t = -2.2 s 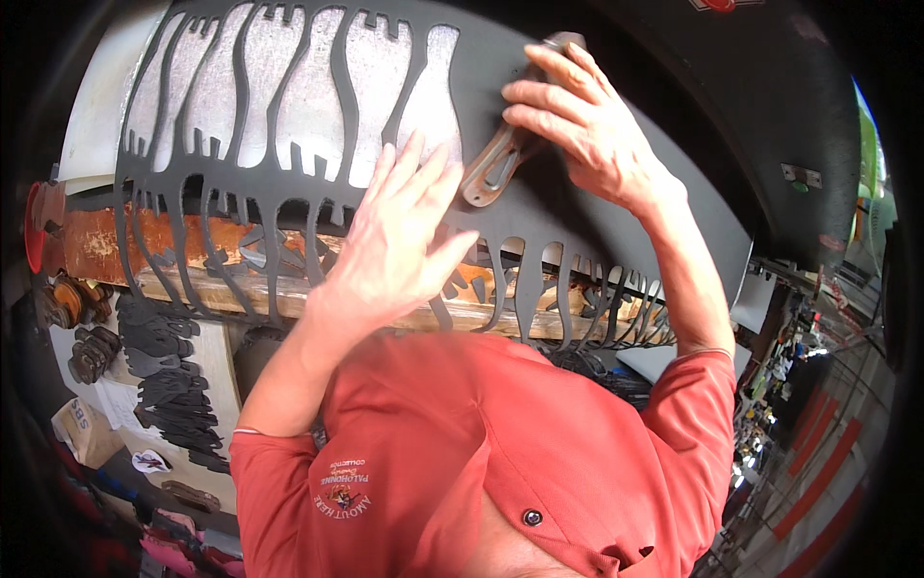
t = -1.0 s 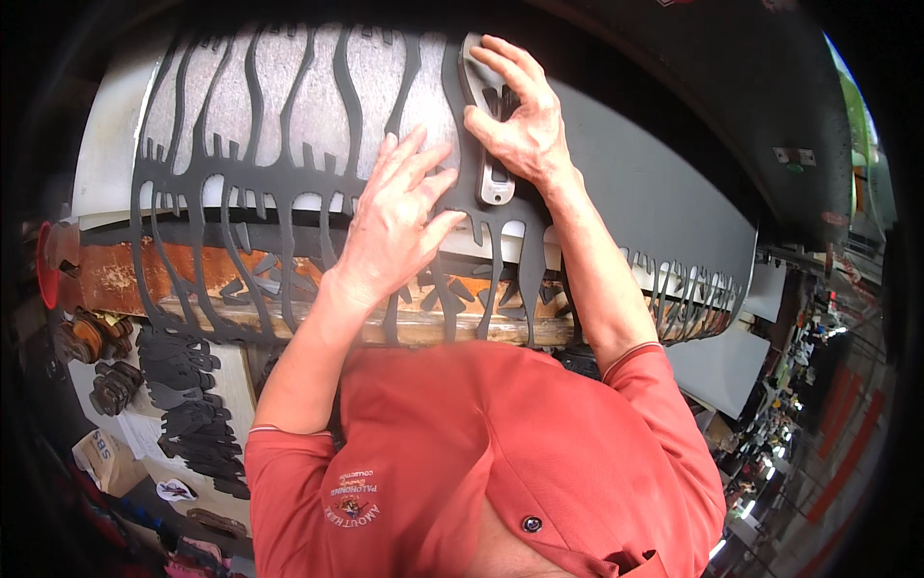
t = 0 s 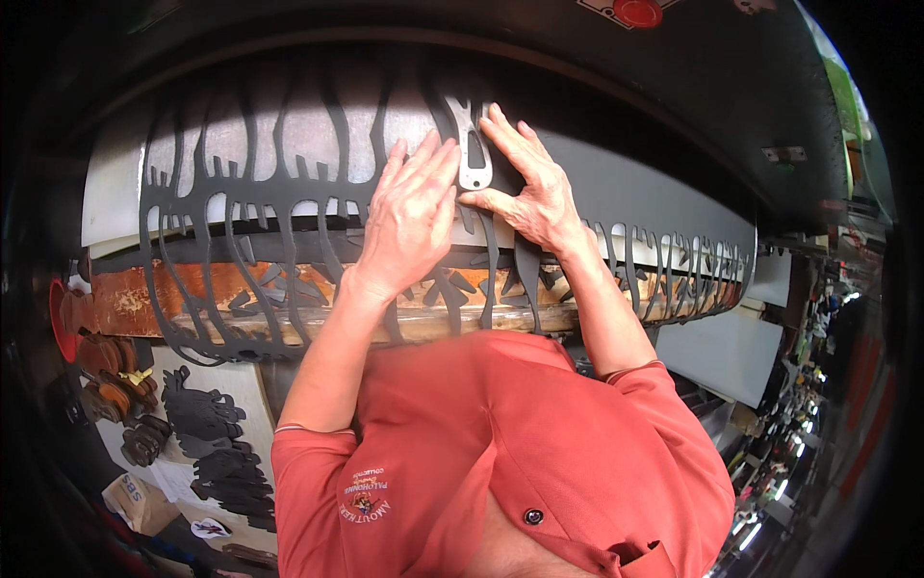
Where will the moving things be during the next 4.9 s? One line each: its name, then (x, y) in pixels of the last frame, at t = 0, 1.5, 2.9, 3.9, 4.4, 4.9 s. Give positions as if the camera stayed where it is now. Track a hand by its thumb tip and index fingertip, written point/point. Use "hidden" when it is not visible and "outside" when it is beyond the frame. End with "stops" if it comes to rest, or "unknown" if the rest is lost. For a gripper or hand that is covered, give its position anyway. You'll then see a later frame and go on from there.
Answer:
metal cutting die: (468, 133) hidden (438, 128) (595, 151) (542, 144) (540, 147)
black rubber cut-out piece: hidden hidden hidden (459, 120) (432, 115) (472, 195)
worn sliding press table with cutting board: (455, 289) (573, 285) (448, 285) stops
left hand: (445, 192)/(458, 147) (495, 279)/(498, 271) (390, 73)/(407, 41) (460, 87)/(439, 90) (431, 88)/(432, 92) (452, 160)/(443, 171)
right hand: (464, 205)/(484, 119) (626, 245)/(626, 253) (417, 100)/(458, 67) (582, 152)/(619, 88) (530, 147)/(552, 101) (527, 147)/(550, 100)

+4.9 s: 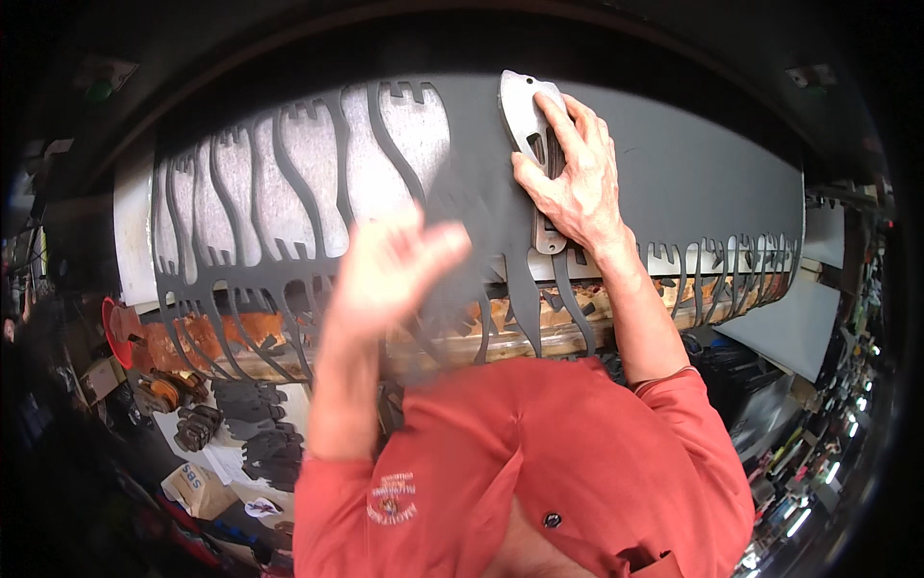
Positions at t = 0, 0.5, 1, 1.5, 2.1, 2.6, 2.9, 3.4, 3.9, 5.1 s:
metal cutting die: (537, 156) (546, 139) (568, 102) (530, 119) (505, 142) (489, 132) (487, 158) stops
black rubber cut-out piece: (459, 231) (382, 254) (225, 436) hidden hidden hidden hidden hidden hidden hidden
large black rubber sheet with cut-outs: (498, 217) (498, 217) (498, 217) (498, 217) (498, 217) (498, 217) (498, 217) (530, 217) (624, 266) (510, 271)
worn sliding press table with cutting board: (462, 315) (462, 315) (462, 315) (462, 315) (462, 315) (462, 315) (462, 315) (538, 283) (605, 289) (494, 320)
left hand: (431, 196)/(425, 209) (370, 269)/(379, 244) (234, 437)/(235, 436) (217, 333)/(205, 318) (507, 235)/(479, 171) (490, 216)/(466, 162) (468, 298)/(468, 281) (458, 285)/(452, 302) (478, 289)/(476, 281) (535, 353)/(539, 352)
right hand: (523, 158)/(542, 96) (531, 142)/(556, 86) (547, 111)/(564, 62) (558, 145)/(513, 71) (520, 227)/(519, 142) (504, 215)/(498, 130) (528, 229)/(544, 166) (665, 192)/(667, 188) (733, 242)/(721, 244) (660, 291)/(662, 283)

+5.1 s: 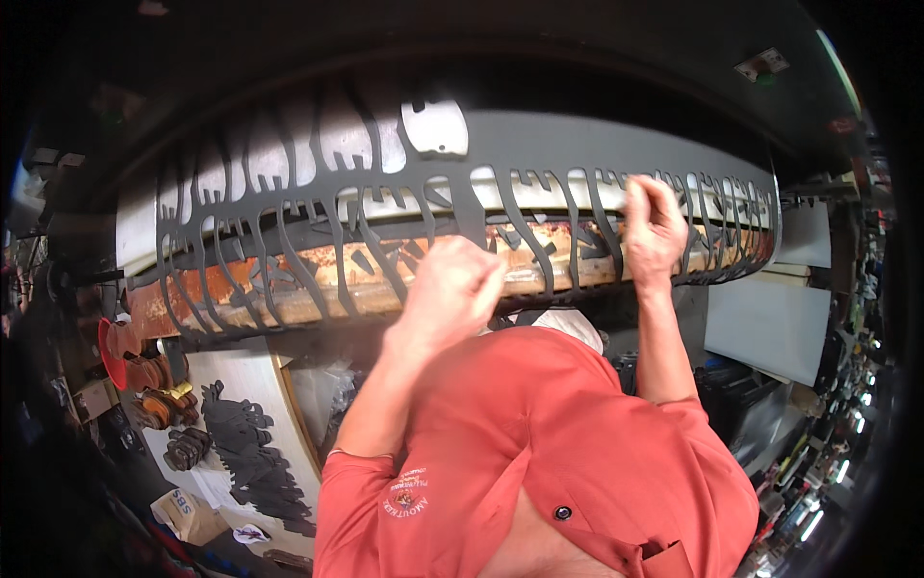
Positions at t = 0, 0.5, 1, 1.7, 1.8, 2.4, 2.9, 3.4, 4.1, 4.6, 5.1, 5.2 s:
metal cutting die: (433, 124) (437, 181) (490, 121) (520, 178) (520, 180) (533, 190) (560, 188) (560, 188) (560, 188) (560, 188) (583, 192) (582, 184)
black rubber cut-out piece: hidden hidden (479, 133) (503, 169) (501, 168) (450, 195) (421, 221) (383, 220) (403, 228) (332, 239) (213, 407) (198, 438)
large black rubber sheet with cut-outs: (459, 173) (492, 240) stops
worn sliding press table with cutting board: (455, 260) (453, 326) stops
left hand: (492, 252)/(496, 251) (416, 216)/(418, 184) (415, 211)/(419, 183) (533, 224)/(505, 173) (517, 219)/(502, 175) (403, 198)/(417, 182) (341, 215)/(360, 206) (387, 225)/(413, 217) (414, 242)/(438, 231) (322, 248)/(336, 234) (212, 408)/(208, 405) (207, 440)/(206, 438)
right hand: (624, 185)/(625, 180) (432, 223)/(430, 168) (510, 106)/(476, 87) (535, 179)/(522, 150) (531, 181)/(519, 150) (567, 178)/(534, 151) (497, 222)/(504, 158) (458, 214)/(479, 187) (476, 241)/(474, 240) (564, 182)/(554, 179) (582, 180)/(605, 149) (569, 175)/(599, 143)

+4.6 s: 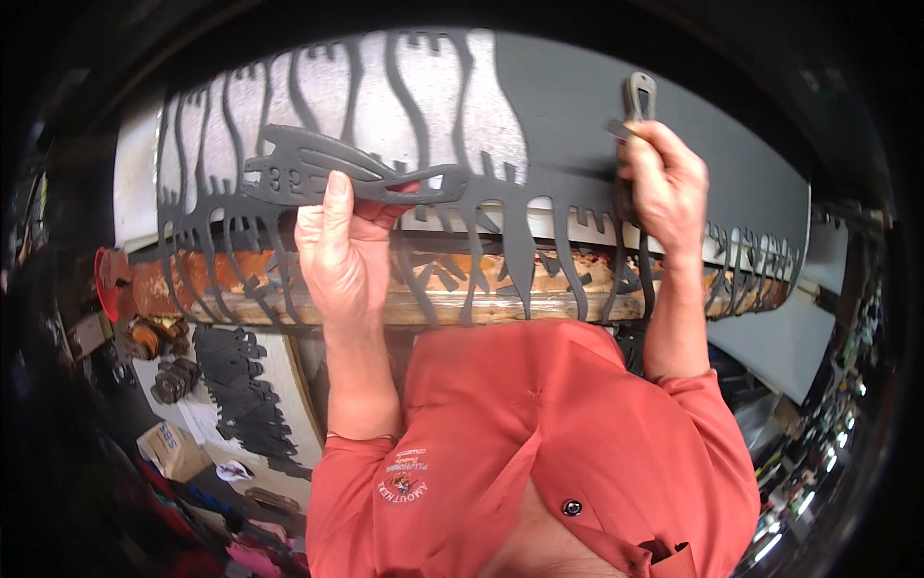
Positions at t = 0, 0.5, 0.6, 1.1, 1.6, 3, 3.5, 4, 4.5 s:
metal cutting die: (637, 130) (655, 151) (656, 143) (628, 116) (549, 104) (519, 129) hidden hidden hidden
black rubber cut-out piece: (344, 171) (201, 349) (187, 379) hidden hidden hidden hidden hidden hidden
large black rubber sheet with cut-outs: (531, 188) (531, 188) (531, 188) (531, 188) (531, 188) (603, 208) (627, 269) (480, 465) (480, 465)
worn sliding press table with cutting board: (469, 275) (469, 275) (469, 275) (469, 275) (469, 275) (542, 245) (553, 236) (495, 243) (505, 177)
left hand: (330, 181)/(350, 165) (201, 350)/(197, 346) (196, 381)/(195, 378) (193, 278)/(182, 262) (559, 199)/(543, 129) (492, 258)/(486, 265) (486, 241)/(476, 239) (593, 265)/(580, 252) (605, 201)/(597, 187)
right hand: (632, 143)/(620, 136) (642, 143)/(670, 116) (630, 134)/(666, 107) (636, 155)/(623, 84) (600, 109)/(587, 69) (681, 164)/(691, 158) (797, 243)/(791, 232) (692, 234)/(693, 231) (702, 189)/(701, 189)

